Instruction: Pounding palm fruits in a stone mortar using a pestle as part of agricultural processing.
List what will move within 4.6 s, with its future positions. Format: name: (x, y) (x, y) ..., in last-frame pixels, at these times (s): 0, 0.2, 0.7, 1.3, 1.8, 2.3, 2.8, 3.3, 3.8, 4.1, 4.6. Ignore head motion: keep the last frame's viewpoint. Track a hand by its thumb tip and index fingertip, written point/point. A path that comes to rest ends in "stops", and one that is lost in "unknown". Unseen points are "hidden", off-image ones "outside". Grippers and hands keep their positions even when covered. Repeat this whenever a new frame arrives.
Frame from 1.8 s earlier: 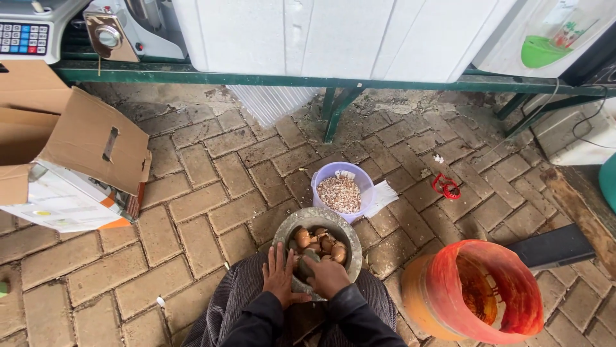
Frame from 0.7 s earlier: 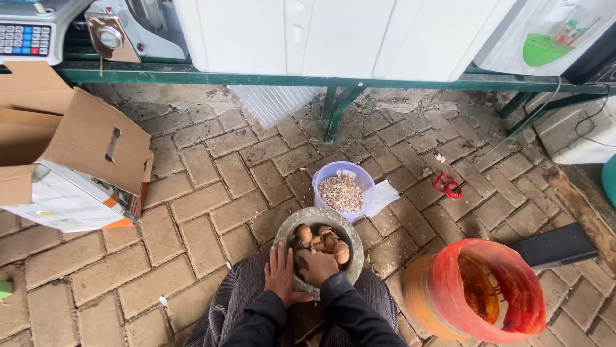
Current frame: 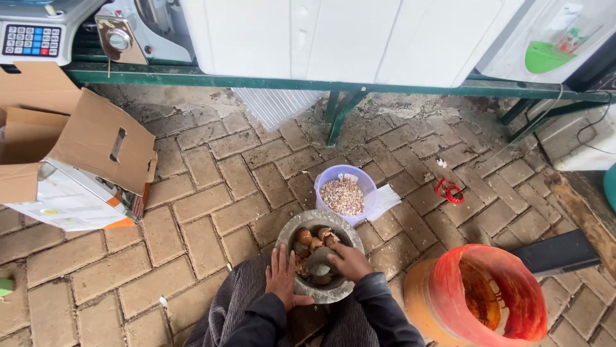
grey stone pestle: (321, 260) (317, 259) (311, 260) (333, 254) (321, 253) (324, 243) (332, 239) (324, 251) (308, 248) (320, 234) (326, 233)
right hand: (329, 255)/(331, 244) (325, 254)/(326, 249) (316, 255)/(319, 249) (340, 247)/(341, 239) (321, 250)/(324, 238) (333, 241)/(333, 232) (342, 237)/(344, 228) (327, 241)/(330, 233) (314, 247)/(318, 237) (320, 232)/(325, 225) (332, 232)/(336, 223)

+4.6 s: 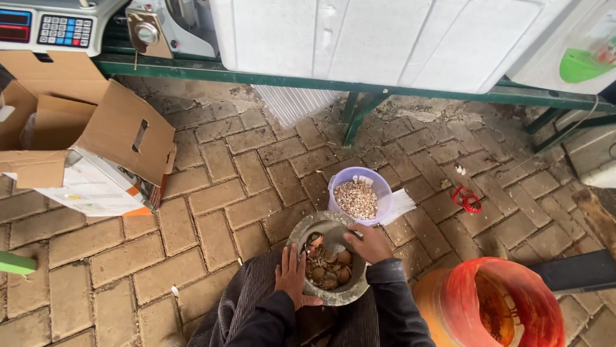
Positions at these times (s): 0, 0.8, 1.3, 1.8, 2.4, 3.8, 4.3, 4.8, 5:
grey stone pestle: (337, 238) (336, 264) (322, 270) (332, 268) (324, 253) (334, 243) (341, 252) (298, 246) (282, 248)
brown shell-like palm fruit pieces: (326, 265) (326, 265) (326, 265) (326, 265) (326, 265) (326, 265) (326, 265) (326, 265) (332, 243)
left hand: (323, 308)/(301, 252) (324, 308)/(301, 253) (322, 306)/(300, 251) (323, 307)/(301, 251) (322, 308)/(301, 253) (325, 305)/(302, 251) (324, 305)/(303, 251) (314, 258)/(311, 254) (298, 264)/(283, 255)
right hand: (344, 237)/(348, 229) (340, 255)/(345, 248) (322, 270)/(325, 259) (332, 275)/(337, 267) (328, 248)/(333, 240) (337, 244)/(341, 235) (354, 251)/(356, 243) (319, 278)/(316, 265) (324, 262)/(329, 238)

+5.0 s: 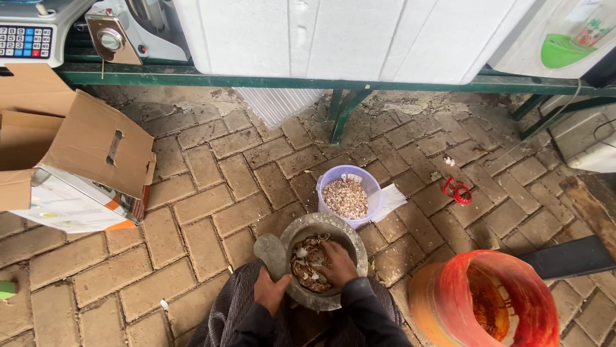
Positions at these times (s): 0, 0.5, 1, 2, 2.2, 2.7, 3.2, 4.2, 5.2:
grey stone pestle: (272, 256) (294, 246) stops
left hand: (288, 273)/(274, 264) (304, 264)/(285, 251) (301, 266)/(281, 245) (299, 271)/(283, 248) stops
right hand: (316, 268)/(321, 244) (309, 283)/(313, 250) (322, 267)/(325, 265) (313, 265)/(317, 259) (314, 246)/(318, 243) (316, 278)/(316, 272) (308, 257)/(312, 242) (311, 272)/(312, 248) (325, 267)/(318, 251)

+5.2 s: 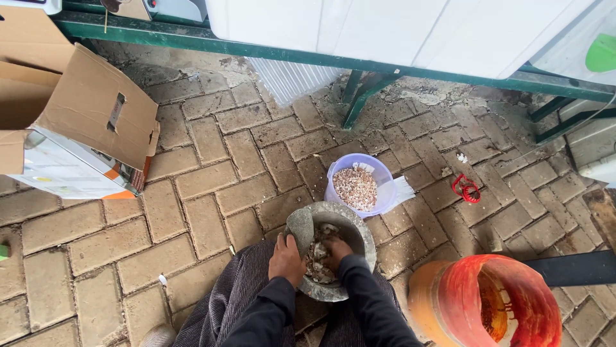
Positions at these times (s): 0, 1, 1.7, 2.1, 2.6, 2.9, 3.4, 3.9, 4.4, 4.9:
brown shell-like palm fruit pieces: (321, 257) (317, 254) (325, 248) (319, 259) (316, 256) (323, 262) (317, 254) (320, 263) (315, 252) (324, 243)
right hand: (327, 256)/(321, 239) (314, 254)/(319, 253) (304, 263)/(300, 247) (322, 245)/(324, 242) (321, 252)/(320, 248) (322, 239)/(325, 237) (315, 259)/(319, 253) (312, 243)/(314, 229) (320, 253)/(320, 248) (310, 261)/(306, 245)

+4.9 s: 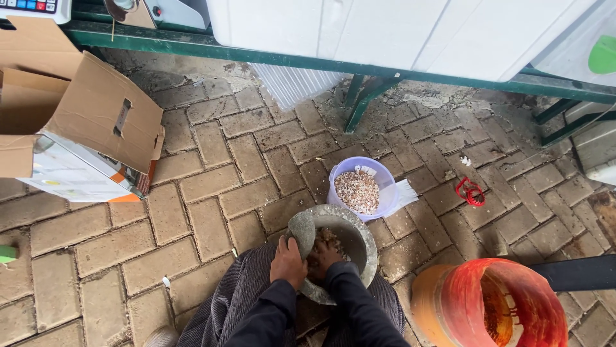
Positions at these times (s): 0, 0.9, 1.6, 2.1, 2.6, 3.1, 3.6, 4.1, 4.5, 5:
brown shell-like palm fruit pieces: (326, 246) (324, 262) (320, 257) (323, 253) (320, 255) (320, 259) (320, 259) (325, 251) (320, 261) (323, 260)
right hand: (313, 263)/(309, 248) (326, 237)/(326, 231) (319, 251)/(325, 252) (313, 263)/(310, 249) (317, 256)/(323, 251) (323, 243)/(328, 249) (321, 247)/(325, 251) (312, 272)/(308, 254) (323, 242)/(324, 249) (330, 243)/(334, 249)

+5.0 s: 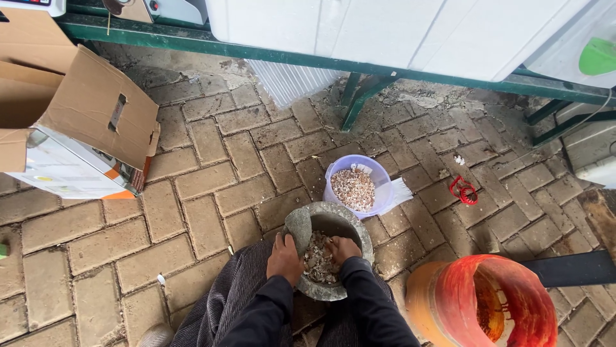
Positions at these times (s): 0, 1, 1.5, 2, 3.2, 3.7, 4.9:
right hand: (327, 241)/(331, 247) (316, 260)/(319, 237) (322, 257)/(323, 248) (306, 271)/(303, 252) (316, 256)/(317, 254) (325, 257)/(321, 240) (312, 261)/(308, 250)

